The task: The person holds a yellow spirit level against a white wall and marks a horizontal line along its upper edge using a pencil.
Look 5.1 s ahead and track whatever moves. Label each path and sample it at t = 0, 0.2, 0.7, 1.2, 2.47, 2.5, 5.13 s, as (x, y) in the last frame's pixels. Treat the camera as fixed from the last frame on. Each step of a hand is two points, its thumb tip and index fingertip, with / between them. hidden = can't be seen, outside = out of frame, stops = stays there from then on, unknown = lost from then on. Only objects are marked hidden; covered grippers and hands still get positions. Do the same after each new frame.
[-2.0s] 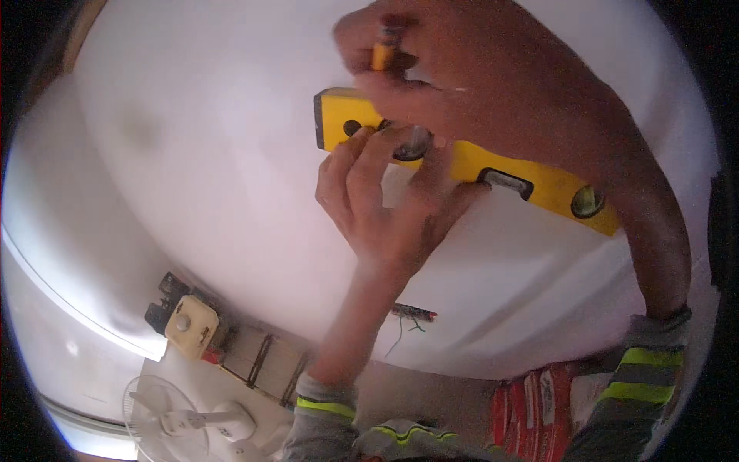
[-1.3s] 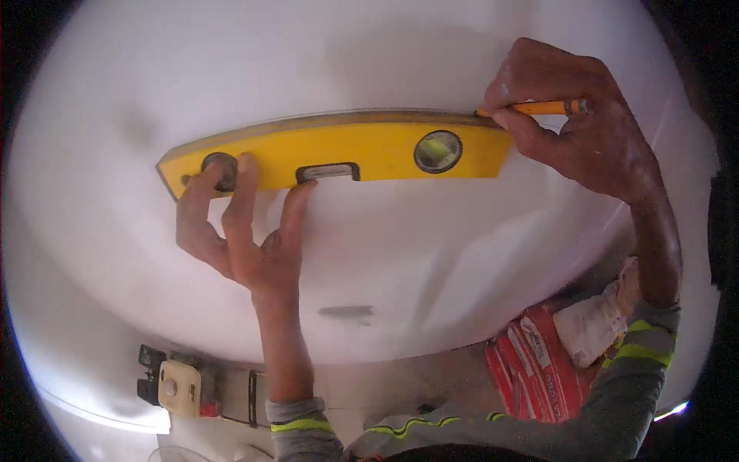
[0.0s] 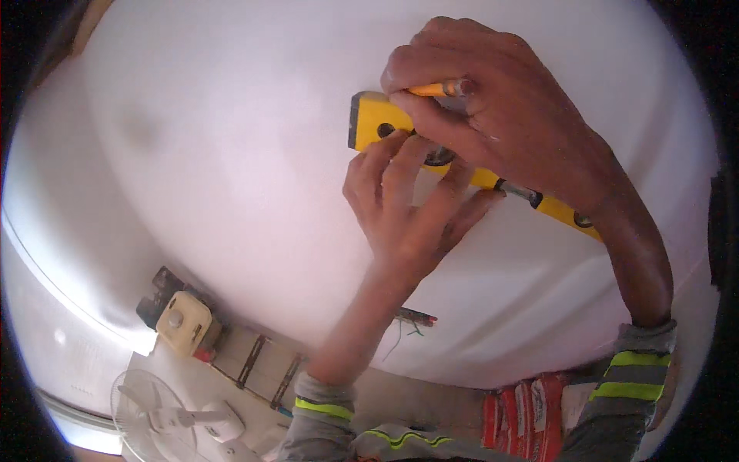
yellow spirit level: (502, 178) (504, 180) (515, 166) (488, 170) (256, 108) (255, 108) hidden
orange pencil: (431, 89) (401, 81) (671, 228) (587, 218) (438, 155) (437, 156) (590, 325)
left hand: (481, 188)/(463, 158) (481, 187)/(462, 158) (477, 184)/(458, 143) (417, 176)/(371, 138) (285, 136)/(213, 116) (284, 136)/(211, 116) unknown
right hand: (416, 99)/(416, 88) (384, 114)/(393, 89) (645, 211)/(650, 184) (553, 242)/(582, 215) (393, 163)/(402, 142) (393, 163)/(402, 143) (502, 337)/(511, 325)

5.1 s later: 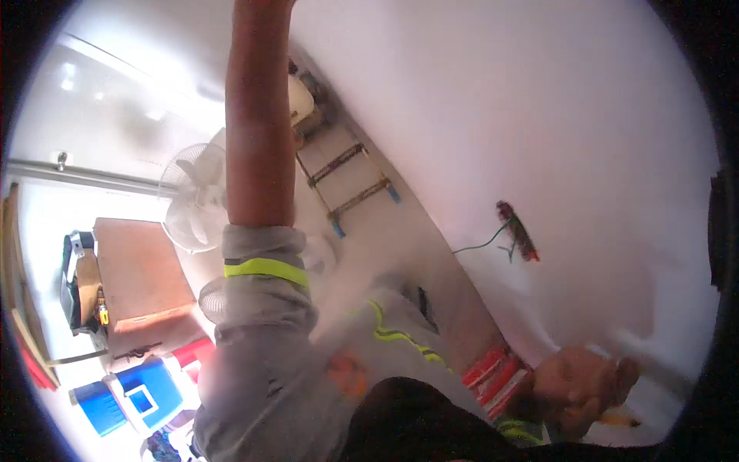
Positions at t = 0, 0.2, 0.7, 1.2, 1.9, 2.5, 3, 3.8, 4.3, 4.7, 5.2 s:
orange pencil: (612, 419) (600, 412) (599, 441) hidden hidden hidden hidden hidden hidden hidden hidden
right hand: (568, 332)/(584, 331) (553, 328)/(569, 325) (573, 294)/(599, 293) unknown

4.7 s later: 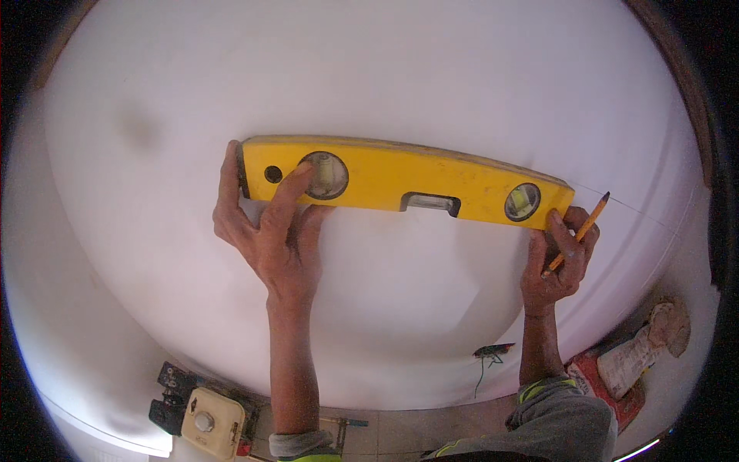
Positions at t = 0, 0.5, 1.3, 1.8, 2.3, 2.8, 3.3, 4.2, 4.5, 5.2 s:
yellow spirit level: (428, 174) (425, 173) (419, 183) (415, 191) (413, 192) (411, 192) (422, 192) (430, 189) (436, 190) (420, 196)
orange pencil: (578, 234) (577, 234) (566, 238) (615, 196) (598, 190) (579, 181) (535, 172) (290, 124) (353, 118) (527, 169)
left hand: (325, 196)/(309, 167) (318, 193)/(306, 164) (372, 224)/(368, 185) (373, 225)/(373, 196) (363, 224)/(369, 195) (373, 226)/(367, 197) (385, 224)/(380, 199) (402, 226)/(407, 198) (406, 222)/(407, 199) (381, 228)/(382, 205)
right hand: (540, 228)/(554, 216) (536, 228)/(551, 214) (533, 238)/(546, 218) (613, 198)/(606, 175) (571, 192)/(574, 192) (551, 185)/(558, 181) (505, 175)/(509, 172) (290, 150)/(291, 140) (349, 142)/(359, 133) (512, 186)/(507, 176)

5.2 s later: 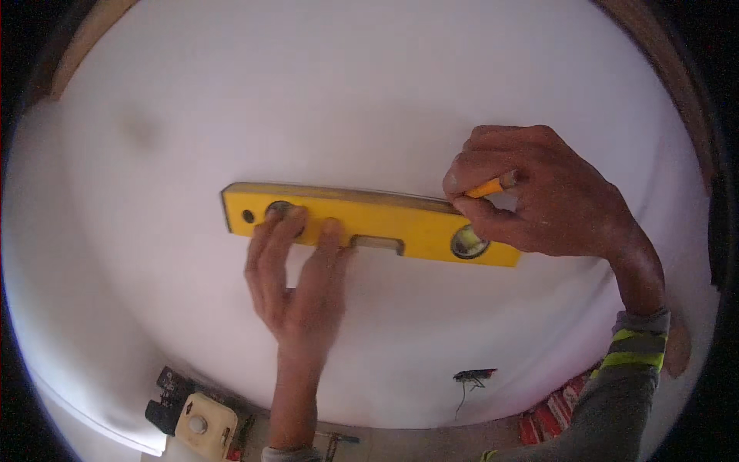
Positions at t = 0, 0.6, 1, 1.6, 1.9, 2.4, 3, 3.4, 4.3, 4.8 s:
yellow spirit level: (376, 219) (372, 221) (368, 224) (367, 220) (357, 222) (372, 217) (368, 216) (370, 222) (195, 191) (261, 260)
orange pencil: (485, 188) (528, 193) (536, 204) hidden hidden hidden hidden hidden (318, 245) (453, 328)
left hand: (340, 250)/(334, 228) (333, 252)/(327, 231) (325, 253)/(325, 233) (356, 256)/(320, 226) (367, 255)/(318, 225) (389, 252)/(325, 220) (384, 250)/(321, 218) (386, 251)/(316, 217) (215, 218)/(182, 192) (286, 272)/(220, 258)
right hand: (468, 207)/(462, 197) (519, 214)/(514, 205) (521, 215)/(519, 207) outside/(359, 458) outside outside outside outside (318, 228)/(329, 222) (403, 305)/(409, 283)

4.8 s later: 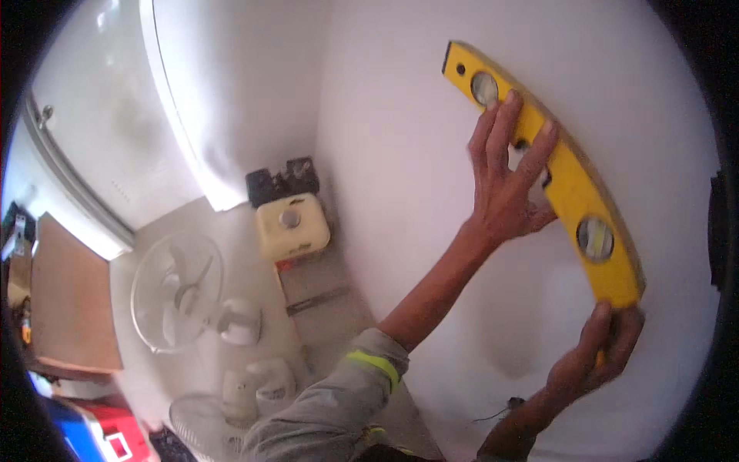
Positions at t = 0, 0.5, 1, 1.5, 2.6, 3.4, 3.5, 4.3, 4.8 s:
yellow spirit level: (557, 162) (495, 365) (459, 363) (234, 415) (139, 435) (111, 423) (115, 430) (101, 427) (158, 408)
orange pencil: (600, 358) outside outside hidden (241, 298) (166, 324) (150, 317) hidden hidden
white electric fan: (191, 300) (191, 300) (191, 300) (191, 300) (204, 308) (150, 319) (134, 325) (82, 339) (90, 336)
left hand: (560, 190)/(544, 126) (505, 349)/(501, 341) (454, 374)/(456, 355) (238, 422)/(239, 410) (142, 433)/(138, 427) (113, 425)/(112, 417) (117, 430)/(115, 423) (107, 428)/(107, 419) (164, 420)/(163, 402)
right hand: (601, 305)/(609, 295) (526, 449)/(522, 441) (464, 459)/(455, 455) (469, 446)/(464, 446) (228, 308)/(233, 307) (164, 312)/(164, 312) (142, 319)/(146, 315) (80, 328)/(85, 325) (232, 390)/(244, 384)

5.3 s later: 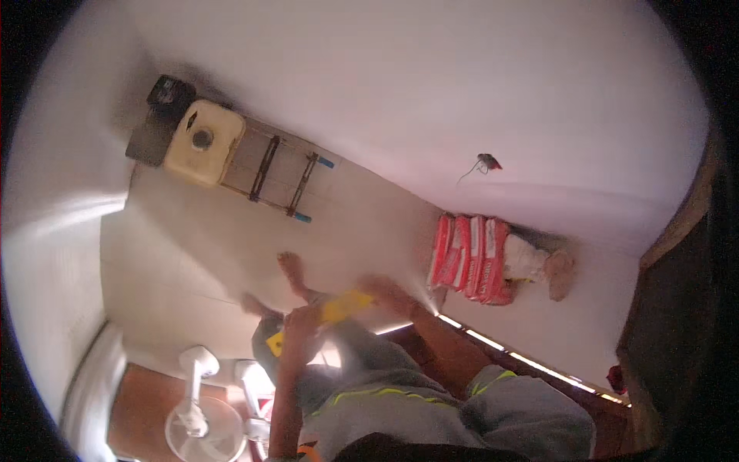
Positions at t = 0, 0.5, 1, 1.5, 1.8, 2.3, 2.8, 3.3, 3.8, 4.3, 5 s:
yellow spirit level: (318, 319) (314, 204) (330, 149) (442, 95) outside outside outside outside outside outside outside
orange pencil: hidden hidden (391, 185) (474, 131) (558, 82) (561, 62) (560, 51) (558, 53) (560, 69) hidden hidden
left hand: (329, 328)/(317, 300) (464, 53)/outside (435, 36)/(469, 22) (428, 52)/(467, 44) outside/(559, 4) outside outside outside outside outside outside
right hand: (362, 302)/(356, 289) (362, 229)/(361, 227) (380, 171)/(374, 165) (488, 147)/(481, 132) (563, 70)/(579, 80) (558, 39)/(574, 56) (564, 43)/(575, 44) (562, 43)/(576, 44) (566, 52)/(574, 52) (549, 55)/(558, 54) (553, 53)/(562, 53)

